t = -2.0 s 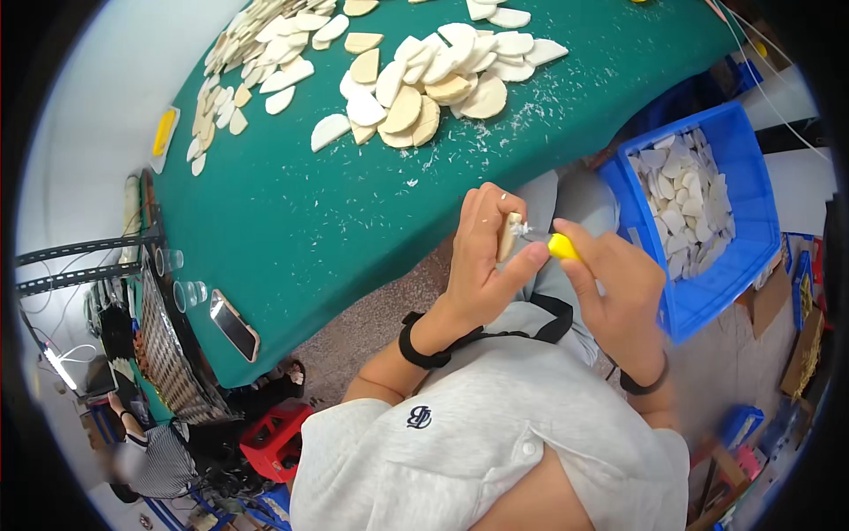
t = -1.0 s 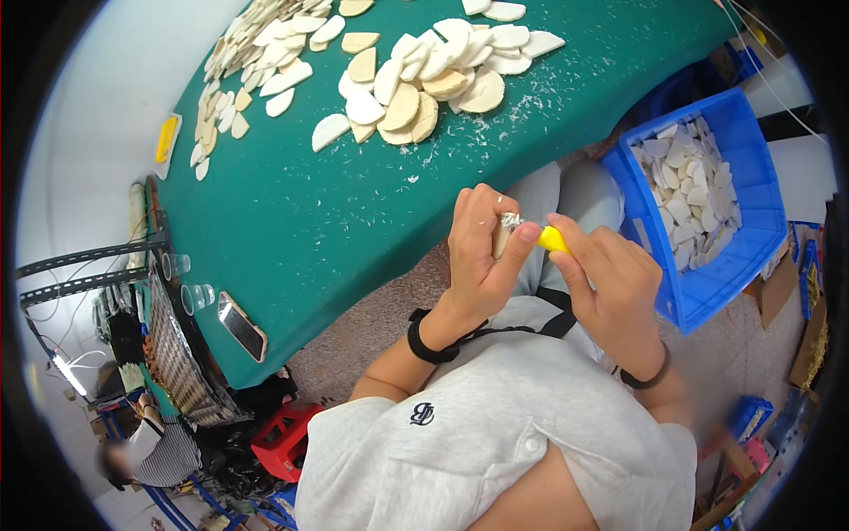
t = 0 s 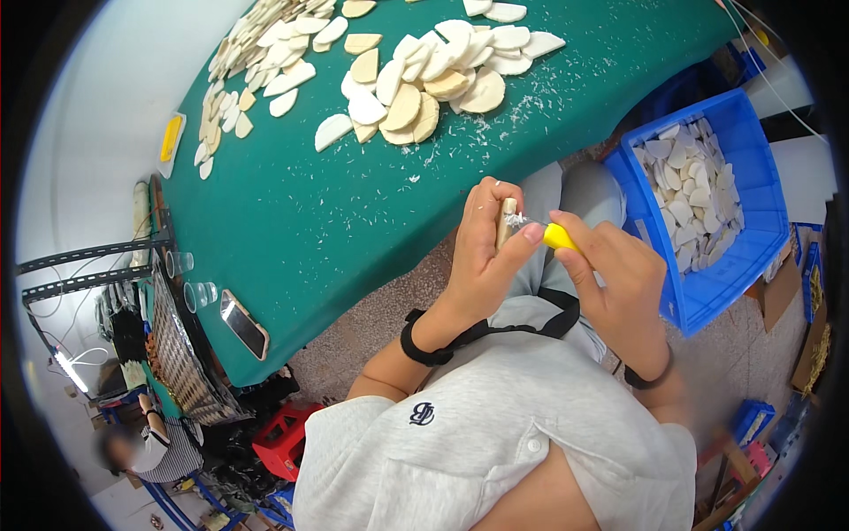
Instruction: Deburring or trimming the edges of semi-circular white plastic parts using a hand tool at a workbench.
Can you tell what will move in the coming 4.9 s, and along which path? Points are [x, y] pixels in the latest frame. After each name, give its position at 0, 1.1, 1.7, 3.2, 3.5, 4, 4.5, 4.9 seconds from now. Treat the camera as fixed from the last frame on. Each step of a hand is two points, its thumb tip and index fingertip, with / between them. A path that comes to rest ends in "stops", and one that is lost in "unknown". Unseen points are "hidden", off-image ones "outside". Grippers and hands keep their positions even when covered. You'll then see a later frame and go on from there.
yellow utility knife: [558, 236] [593, 203] [594, 212] [618, 211] [583, 236] stops
semi-circular white plastic piece: [505, 223] [511, 233] [523, 232] [507, 194] [527, 213] [529, 223] [528, 226] [525, 229]
left hand: [534, 228]/[519, 213] [524, 211]/[523, 226] [517, 223]/[537, 229] [537, 197]/[539, 181] [567, 224]/[549, 198] [562, 224]/[539, 211] [561, 229]/[538, 217] [562, 226]/[537, 218]
right hand: [561, 252]/[561, 220] [580, 223]/[583, 190] [592, 229]/[588, 199] [616, 231]/[618, 192] [580, 259]/[585, 211] [584, 263]/[585, 220] stops

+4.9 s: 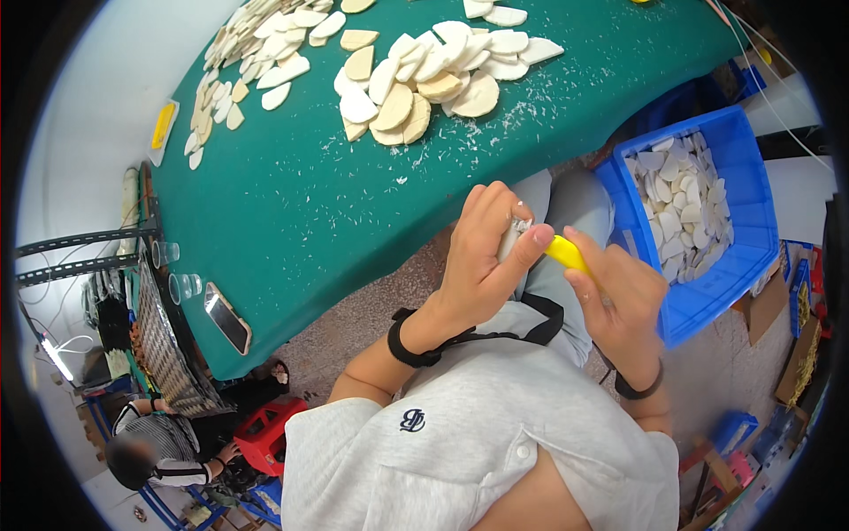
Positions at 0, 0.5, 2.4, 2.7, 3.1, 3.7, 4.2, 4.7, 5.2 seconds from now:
yellow utility knife: [565, 251] [562, 260] [562, 255] [558, 260] [559, 260] [557, 262] [603, 232] [568, 253] [560, 260]
semi-circular white plastic piece: [511, 238] [512, 231] [511, 240] [512, 235] [513, 237] [510, 243] [500, 252] [511, 231] [512, 234]
left hand: [548, 237]/[524, 226] [551, 238]/[523, 225] [546, 238]/[522, 228] [544, 237]/[521, 227] [545, 240]/[522, 228] [543, 241]/[522, 233] [500, 205]/[511, 245] [528, 235]/[523, 233] [540, 237]/[521, 226]
right hand: [566, 275]/[572, 233] [566, 281]/[570, 240] [566, 277]/[571, 238] [562, 283]/[568, 245] [564, 282]/[568, 242] [562, 283]/[567, 244] [604, 251]/[610, 215] [574, 271]/[580, 233] [562, 281]/[568, 243]

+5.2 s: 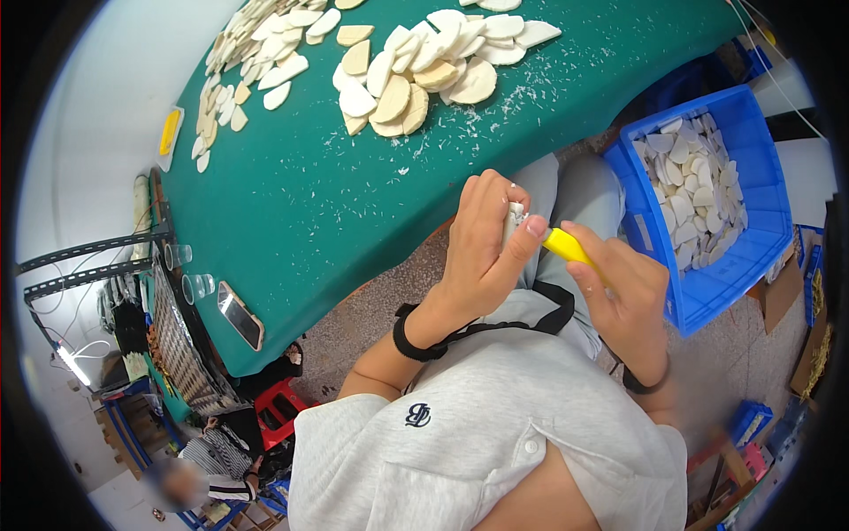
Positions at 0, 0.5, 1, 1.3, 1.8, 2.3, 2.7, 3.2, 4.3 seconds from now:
yellow utility knife: [564, 246] [585, 231] [605, 215] [607, 234] [716, 232] [631, 227] [604, 240] [590, 245] [579, 250]
semi-circular white plastic piece: [513, 220] [516, 225] [519, 229] [574, 239] hidden hidden hidden hidden hidden
semi-circular cream plastic piece: [391, 100] [391, 100] [391, 100] [391, 100] [390, 94] [576, 194] [568, 229] [527, 222] [522, 230]
left hand: [542, 222]/[523, 212] [516, 202]/[515, 224] [505, 194]/[548, 205] [559, 206]/[559, 187] [401, 102]/[380, 98] [546, 213]/[539, 199] [575, 253]/[599, 211] [564, 242]/[555, 204] [559, 233]/[537, 217]
right hand: [568, 267]/[572, 228] [583, 254]/[587, 215] [592, 237]/[595, 196] [582, 249]/[590, 229] [705, 228]/[718, 219] [600, 231]/[610, 202] [574, 255]/[579, 225] [588, 266]/[596, 221] [581, 272]/[586, 231]

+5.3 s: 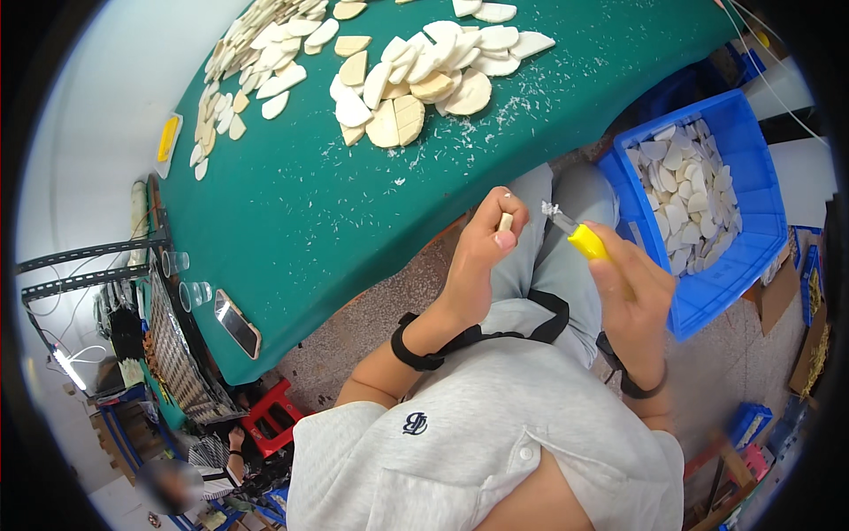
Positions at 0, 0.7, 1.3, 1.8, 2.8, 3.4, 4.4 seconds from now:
yellow utility knife: [586, 242] [559, 259] [562, 256] [562, 254] [589, 242] [580, 262] [579, 261]
semi-circular cream plastic piece: [505, 224] [508, 246] [511, 238] [506, 245] [526, 252] [539, 245] hidden
left hand: [512, 229]/[515, 237] [541, 236]/[523, 237] [543, 234]/[523, 227] [542, 234]/[519, 234] [490, 179]/[548, 228] [564, 249]/[544, 239] [554, 261]/[558, 266]
right hand: [588, 260]/[592, 224] [564, 281]/[567, 242] [567, 277]/[571, 239] [568, 275]/[571, 240] [567, 260]/[577, 216] [579, 282]/[586, 243] [554, 277]/[559, 235]

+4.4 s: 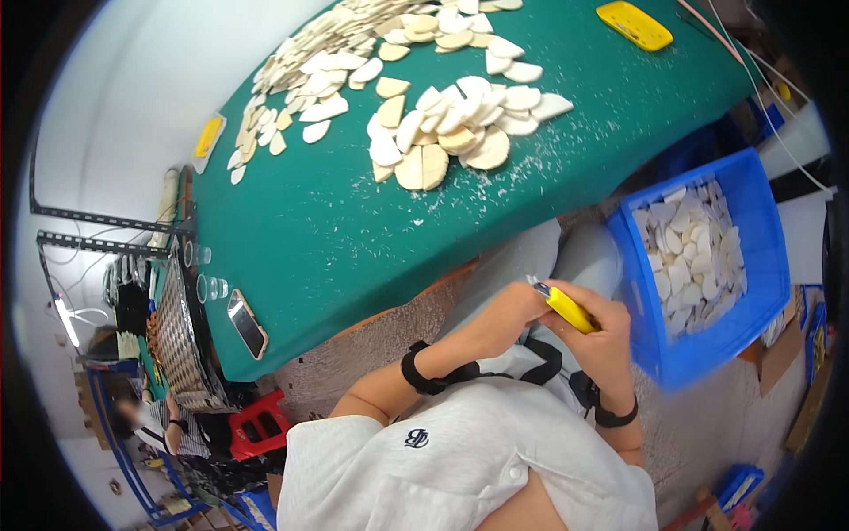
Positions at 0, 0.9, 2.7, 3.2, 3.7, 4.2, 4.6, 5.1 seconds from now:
yellow utility knife: [566, 308] [651, 289] [595, 281] [568, 288] [565, 296] [566, 288] [558, 297] [566, 293]
semi-circular cream plastic piece: [434, 166] [411, 148] [550, 279] [517, 259] [512, 271] [505, 275] stops
left hand: [546, 307]/[550, 312] [406, 162]/[397, 147] [557, 294]/[568, 246] [538, 275]/[544, 257] [541, 277]/[533, 271] [540, 276]/[526, 273] [538, 275]/[524, 270] [538, 274]/[519, 275]
right hand: [543, 320]/[551, 282] [641, 296]/[655, 277] [568, 283]/[571, 285] [564, 304]/[573, 273] [563, 315]/[571, 282] [563, 308]/[571, 276] [559, 315]/[564, 284] [563, 309]/[573, 278]

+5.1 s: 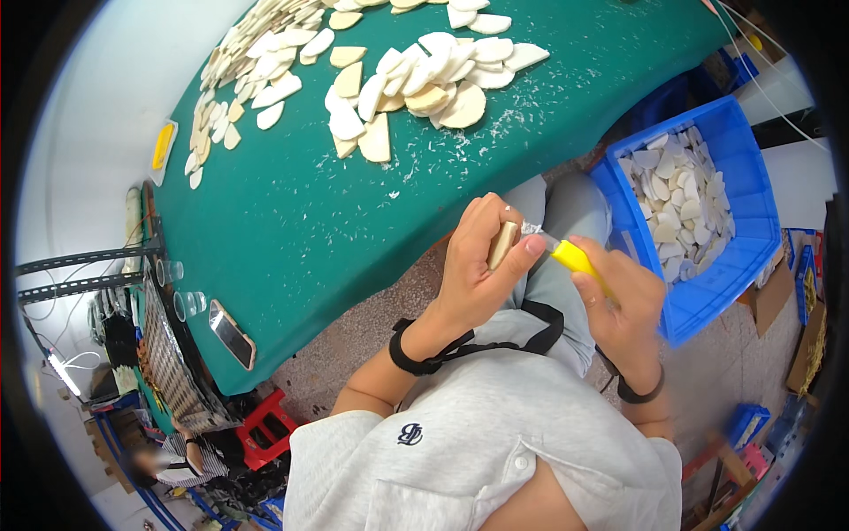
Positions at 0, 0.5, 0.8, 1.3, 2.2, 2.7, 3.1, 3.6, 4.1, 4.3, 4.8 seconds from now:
yellow utility knife: [572, 258] [560, 266] [559, 264] [590, 235] [563, 267] [561, 268] [560, 268] [559, 271] [557, 271] [564, 257] [605, 242]
left hand: [540, 241]/[516, 243] [540, 244]/[518, 238] [537, 244]/[515, 240] [486, 197]/[499, 253] [543, 252]/[520, 242] [545, 251]/[521, 240] [544, 250]/[520, 243] [543, 254]/[519, 247] [541, 253]/[518, 251] [534, 249]/[514, 259] [483, 214]/[510, 256]
right hand: [570, 275]/[577, 241] [563, 285]/[567, 250] [565, 285]/[568, 251] [589, 253]/[587, 225] [564, 285]/[567, 251] [564, 286]/[567, 252] [563, 287]/[569, 253] [564, 290]/[569, 258] [563, 292]/[566, 259] [569, 279]/[573, 247] [589, 264]/[596, 230]

